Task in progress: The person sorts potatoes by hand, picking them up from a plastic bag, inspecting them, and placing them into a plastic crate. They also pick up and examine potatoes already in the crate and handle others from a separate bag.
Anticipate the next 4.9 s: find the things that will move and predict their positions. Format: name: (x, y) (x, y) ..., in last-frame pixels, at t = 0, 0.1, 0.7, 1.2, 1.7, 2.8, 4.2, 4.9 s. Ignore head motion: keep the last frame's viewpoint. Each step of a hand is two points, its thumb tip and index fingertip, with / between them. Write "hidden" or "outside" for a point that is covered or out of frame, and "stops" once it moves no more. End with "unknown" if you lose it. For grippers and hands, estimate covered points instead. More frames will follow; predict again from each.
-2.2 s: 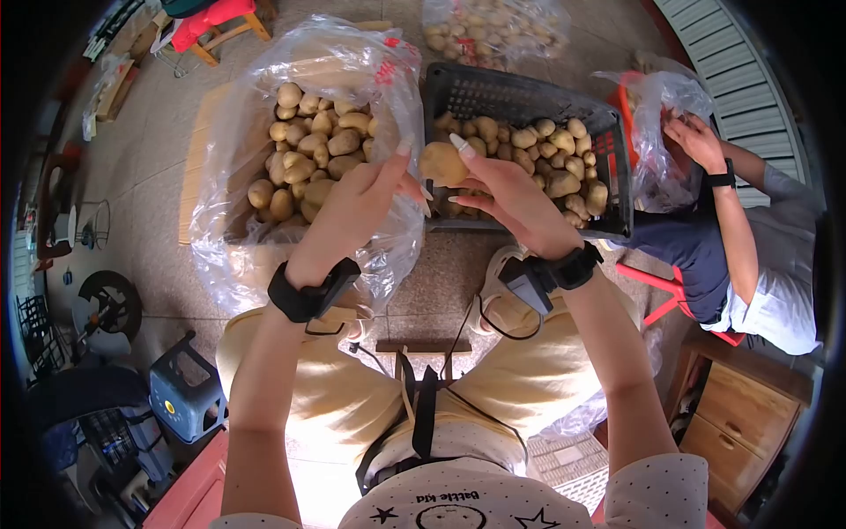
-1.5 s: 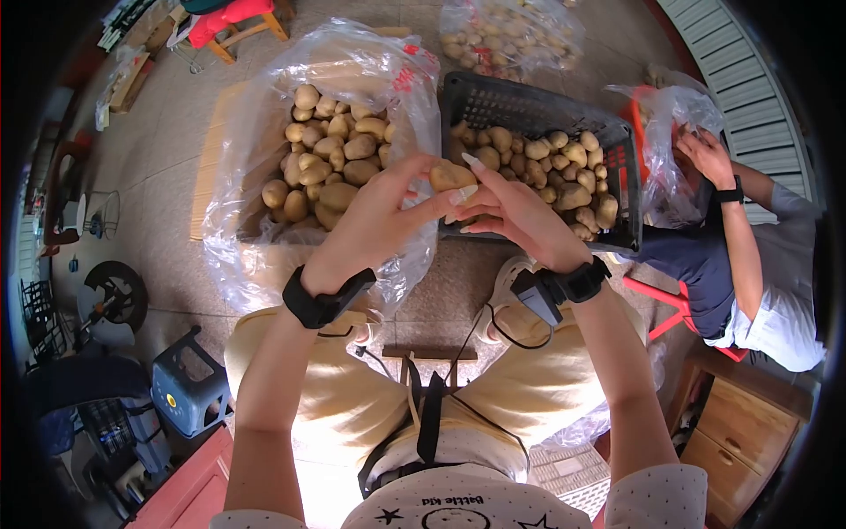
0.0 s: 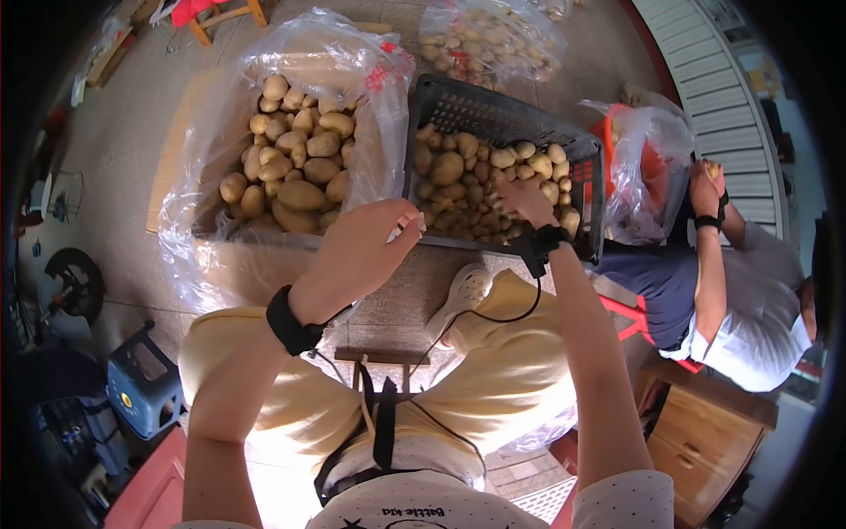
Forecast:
large round brown potato: hidden hidden hidden hidden hidden (434, 201) (415, 214) (436, 181)
left hand: (417, 226)/(413, 217) (409, 225)/(405, 216) (402, 210)/(399, 188) (403, 214)/(397, 184) (387, 205)/(384, 172) (425, 250)/(436, 166) (411, 183)/(416, 193) (389, 177)/(376, 170)
right hand: (501, 181)/(496, 191) (506, 197)/(507, 206) (485, 193)/(496, 185) (474, 190)/(483, 176) (473, 189)/(480, 185) (458, 181)/(424, 202) (421, 255)/(413, 183) (469, 168)/(414, 198)

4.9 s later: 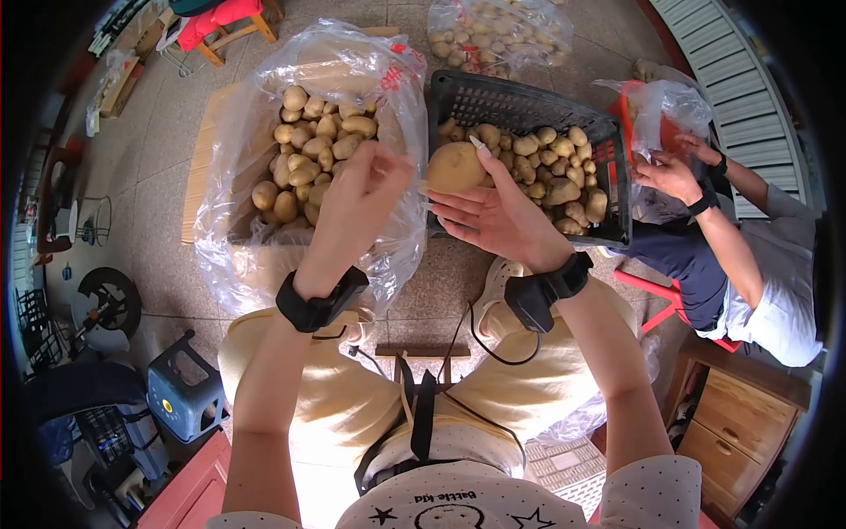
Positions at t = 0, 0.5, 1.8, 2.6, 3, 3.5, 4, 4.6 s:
left hand: (409, 167)/(397, 163) (437, 209)/(439, 149) (352, 151)/(361, 153) (457, 278)/(437, 282) (454, 265)/(443, 259) stops
right hand: (484, 152)/(436, 186) (478, 159)/(424, 207) (475, 164)/(430, 209) (547, 142)/(543, 161) (540, 151)/(541, 156) (513, 174)/(517, 179) (502, 188)/(509, 192) (483, 205)/(494, 210)

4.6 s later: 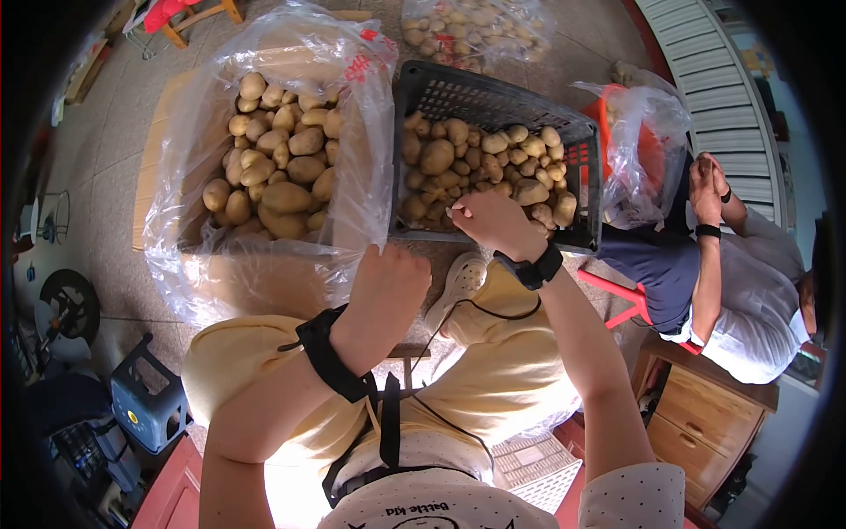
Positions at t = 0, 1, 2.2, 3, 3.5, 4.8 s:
oval yellow-brown potato: hidden hidden hidden (503, 153) (427, 195) (325, 175)
left hand: (420, 284)/(409, 275) (426, 280)/(412, 278) (383, 258)/(386, 242) (384, 244)/(375, 224) (402, 240)/(397, 163) (349, 193)/(311, 165)
right hand: (451, 214)/(462, 219) (458, 214)/(461, 214) (550, 176)/(560, 159) (505, 148)/(506, 144) (457, 170)/(405, 189) (416, 215)/(400, 208)

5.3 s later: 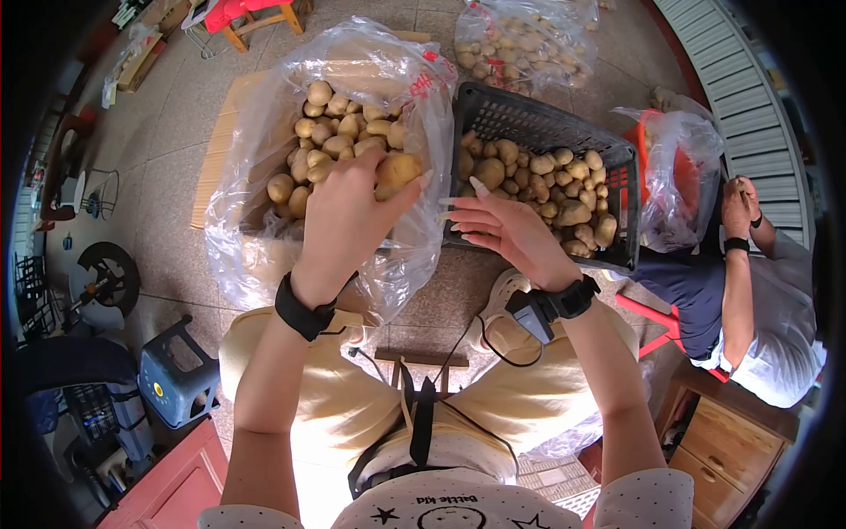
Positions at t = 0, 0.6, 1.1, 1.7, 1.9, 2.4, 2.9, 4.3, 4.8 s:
oval yellow-brown potato: (398, 172) (400, 178) (307, 162) hidden hidden hidden hidden hidden hidden
left hand: (419, 185)/(384, 164) (421, 192)/(385, 169) (320, 152)/(290, 174) (346, 184)/(325, 200) (410, 209)/(381, 220) (421, 215)/(388, 225) (426, 220)/(403, 228) (421, 222)/(409, 209) (423, 221)/(412, 209)
right hand: (490, 190)/(458, 210) (481, 201)/(463, 212) (502, 179)/(481, 216) (526, 160)/(504, 183) (590, 141)/(572, 183) (575, 164)/(561, 190) (465, 247)/(477, 259) (471, 235)/(485, 247) (469, 243)/(483, 252)

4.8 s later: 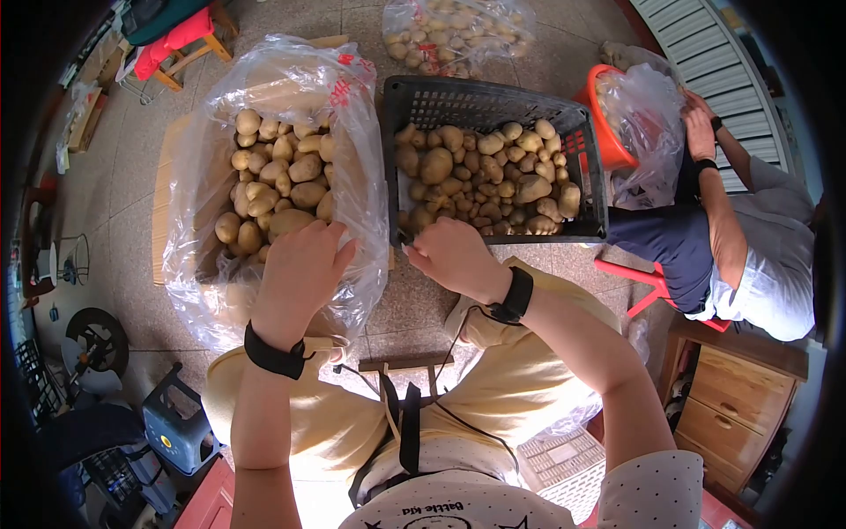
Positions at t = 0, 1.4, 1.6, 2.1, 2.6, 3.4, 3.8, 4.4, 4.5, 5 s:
small round yellow potato: hidden hidden hidden hidden hidden hidden hidden (411, 197) (400, 202) (362, 204)
left hand: (351, 244)/(341, 233) (348, 245)/(338, 233) (347, 245)/(335, 238) (344, 239)/(336, 229) (334, 239)/(332, 227) (351, 233)/(342, 217) (358, 236)/(349, 215) (358, 238)/(342, 196) (363, 241)/(344, 186) (366, 236)/(352, 190)
right hand: (411, 252)/(429, 257) (471, 178)/(482, 200) (481, 171)/(491, 196) (488, 186)/(488, 189) (476, 193)/(477, 190) (463, 207)/(467, 197) (456, 189)/(471, 182) (417, 186)/(409, 210) (411, 188)/(391, 213) (383, 185)/(347, 213)

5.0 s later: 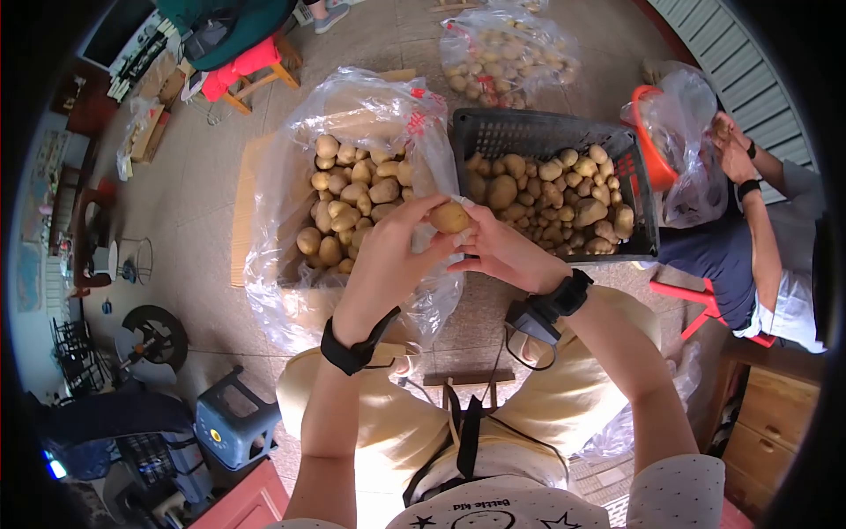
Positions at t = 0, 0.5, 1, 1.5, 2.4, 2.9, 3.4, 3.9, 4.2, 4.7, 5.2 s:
left hand: (455, 241)/(442, 204) (433, 191)/(435, 209) (446, 207)/(447, 230) (465, 242)/(449, 201) (389, 217)/(372, 223) (444, 231)/(432, 240) (454, 236)/(440, 235) (462, 239)/(452, 232) (456, 238)/(452, 227) (454, 240)/(444, 231) (458, 248)/(448, 242)
right hand: (466, 202)/(434, 226) (477, 210)/(463, 222) (459, 250)/(465, 206) (481, 201)/(451, 230) (479, 217)/(451, 251) (472, 235)/(460, 269) (476, 237)/(466, 270) (467, 279)/(466, 284) (522, 195)/(529, 200) (545, 199)/(556, 206) (597, 194)/(604, 187)

